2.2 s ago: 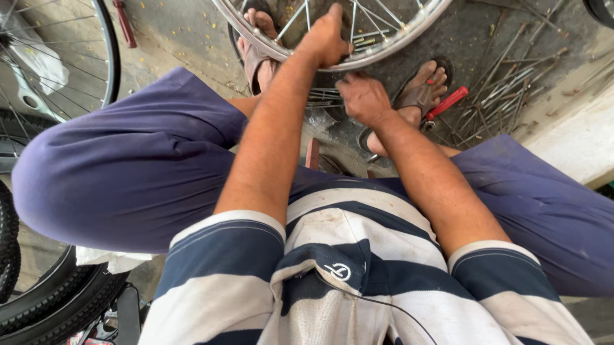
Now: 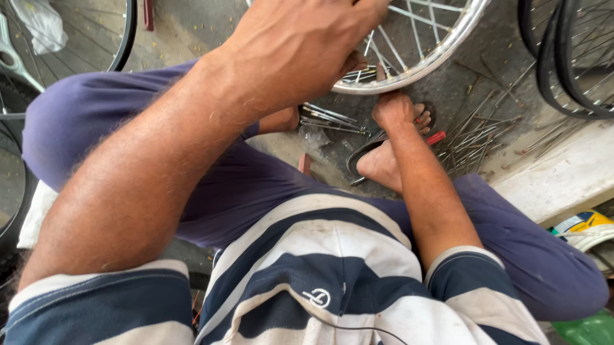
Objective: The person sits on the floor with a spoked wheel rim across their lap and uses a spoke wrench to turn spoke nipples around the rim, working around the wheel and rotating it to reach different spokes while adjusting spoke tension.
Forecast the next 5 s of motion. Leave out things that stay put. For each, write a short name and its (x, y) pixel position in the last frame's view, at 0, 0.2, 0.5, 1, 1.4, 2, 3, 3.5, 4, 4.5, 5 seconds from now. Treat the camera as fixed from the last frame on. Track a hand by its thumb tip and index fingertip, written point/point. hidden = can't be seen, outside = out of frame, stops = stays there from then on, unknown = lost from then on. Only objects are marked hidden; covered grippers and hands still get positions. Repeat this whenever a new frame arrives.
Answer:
chrome spoked wheel with metal hub: (398, 29) (392, 41) (382, 59) (381, 53) (344, 15) (344, 15) outside outside outside outside outside
thin steel spoke: hidden hidden hidden (375, 105) (367, 142) (359, 86) hidden hidden hidden hidden hidden
right hand: (380, 103)/(381, 61) (382, 114)/(380, 90) (378, 102)/(385, 97) (373, 117)/(385, 114) (379, 150)/(384, 143) (359, 128)/(361, 117) (391, 43)/(399, 36) (408, 28)/(410, 15) (402, 25)/(408, 21) (412, 6)/outside outside

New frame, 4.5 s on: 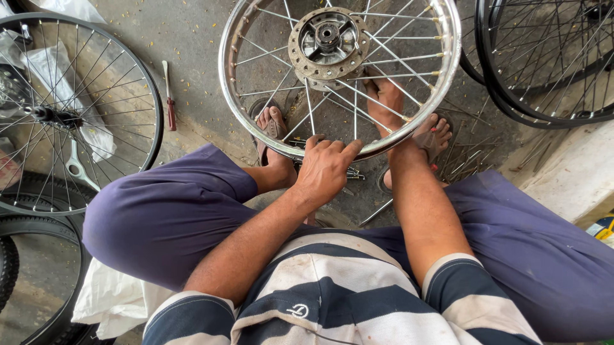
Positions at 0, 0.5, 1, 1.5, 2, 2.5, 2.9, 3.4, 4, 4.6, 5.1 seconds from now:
chrome spoked wheel with metal hub: (332, 46) (342, 48) (349, 58) (329, 52) (326, 72) (320, 75) (317, 76) (316, 78) (316, 77) (324, 37) (318, 33)
thin steel spoke: hidden hidden hidden (363, 80) (358, 89) (358, 89) (354, 91) (355, 92) (355, 91) (351, 80) (347, 72)
left hand: (339, 160)/(359, 140) (362, 49)/(353, 31) (349, 45)/(339, 42) (359, 106)/(366, 98) (370, 131)/(375, 120) (369, 121)/(361, 104) (366, 120)/(356, 112) (365, 120)/(359, 115) (365, 120)/(359, 115) (363, 114)/(352, 98) (362, 106)/(352, 94)
right hand: (366, 76)/(364, 64) (359, 69)/(360, 56) (409, 96)/(404, 94) (407, 96)/(393, 99) (402, 105)/(393, 108) (391, 121)/(386, 107) (367, 139)/(368, 133) (362, 135)/(365, 128) (360, 132)/(366, 125) (360, 119)/(367, 106) (347, 112)/(353, 106)

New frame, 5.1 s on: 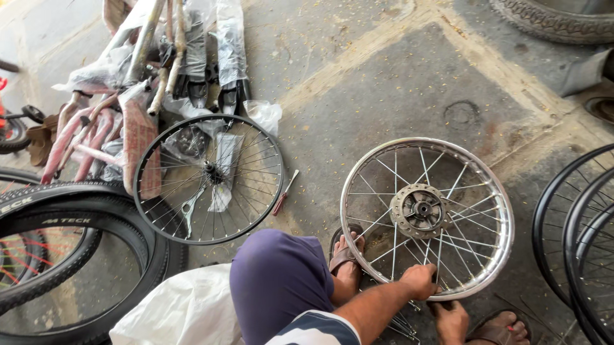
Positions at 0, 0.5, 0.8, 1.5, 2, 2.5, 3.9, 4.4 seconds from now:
chrome spoked wheel with metal hub: (423, 215) (424, 213) (422, 214) (417, 223) (409, 233) (420, 228) (423, 235) (423, 235)
thin steel spoke: hidden hidden hidden hidden hidden hidden (464, 290) (430, 296)
left hand: (447, 291)/(438, 275) (451, 290)/(445, 268) (447, 291)/(444, 278) (451, 301)/(442, 285) (451, 301)/(438, 288) (453, 303)/(442, 283) (467, 300)/(474, 290) (439, 301)/(428, 297)
right hand: (429, 288)/(435, 286) (430, 289)/(442, 286) (437, 302)/(448, 293) (432, 314)/(440, 303) (437, 322)/(443, 309) (414, 321)/(412, 314) outside/(488, 341) outside/(447, 340)

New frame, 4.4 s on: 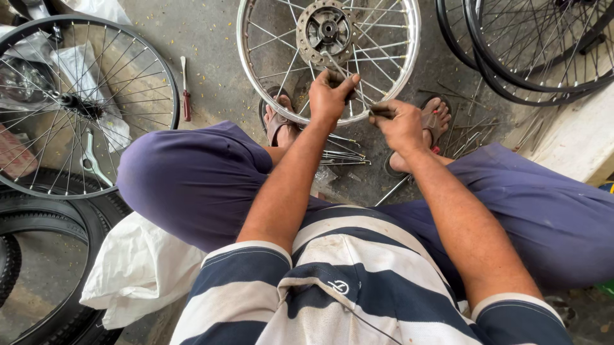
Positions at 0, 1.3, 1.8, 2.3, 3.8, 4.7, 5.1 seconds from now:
chrome spoked wheel with metal hub: (327, 34) hidden (329, 37) (328, 41) (339, 49) (341, 48) (316, 55)
right hand: (372, 117)/(371, 107) (365, 113)/(366, 103) (364, 110)/(365, 101) (363, 111)/(364, 102) (327, 61)/(321, 52) (396, 103)/(377, 111) (379, 78)/(382, 87)

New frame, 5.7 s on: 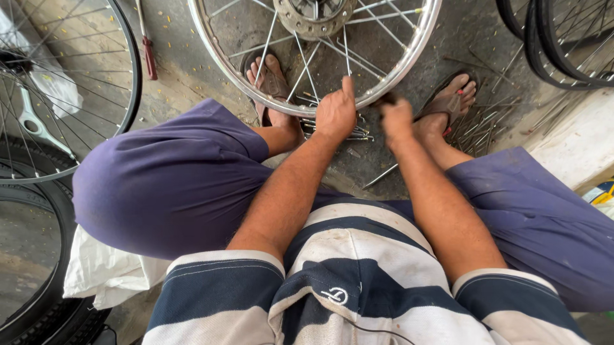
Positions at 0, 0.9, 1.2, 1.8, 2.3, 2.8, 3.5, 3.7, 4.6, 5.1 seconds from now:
chrome spoked wheel with metal hub: (315, 21) (313, 23) (313, 15) (313, 10) (311, 17) (311, 21) (310, 24) (308, 16) (306, 5) (307, 14)
left hand: (348, 98)/(348, 83) (349, 85)/(346, 75) (351, 85)/(347, 76) (350, 85)/(347, 75) (349, 85)/(347, 76) (350, 84)/(348, 75) (349, 82)/(349, 78) (353, 82)/(349, 79) (361, 81)/(358, 71) (363, 74)/(357, 72)
right hand: (379, 99)/(374, 90) (355, 107)/(354, 105) (352, 106)/(355, 105) (353, 106)/(355, 105) (352, 106)/(354, 103) (353, 105)/(355, 102) (352, 104)/(355, 103) (355, 105)/(360, 99) (361, 101)/(366, 97) (363, 100)/(363, 101)

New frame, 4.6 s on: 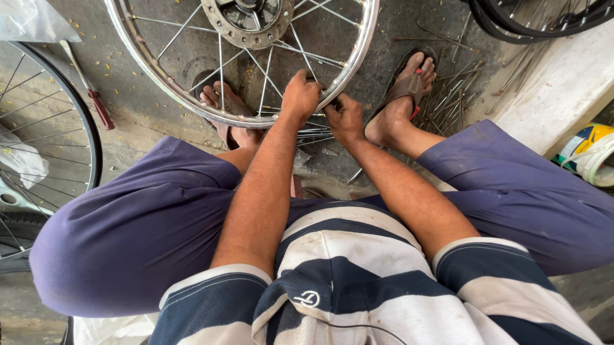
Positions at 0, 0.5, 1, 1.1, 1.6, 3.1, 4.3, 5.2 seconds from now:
chrome spoked wheel with metal hub: (246, 24) (249, 32) (250, 37) (249, 35) (249, 36) (248, 30) (252, 27) (243, 23)
left hand: (317, 84)/(313, 74) (317, 78)/(312, 76) (320, 69)/(312, 75) (325, 63)/(316, 76) (321, 59)/(313, 77) (320, 79)/(307, 74) (307, 60)/(288, 51) (296, 37)/(294, 35)
right hand: (323, 102)/(327, 97) (325, 101)/(326, 102) (321, 100)/(324, 98) (319, 100)/(324, 94) (320, 100)/(323, 96) (327, 90)/(329, 78) (324, 86)/(322, 96) (352, 56)/(361, 51)

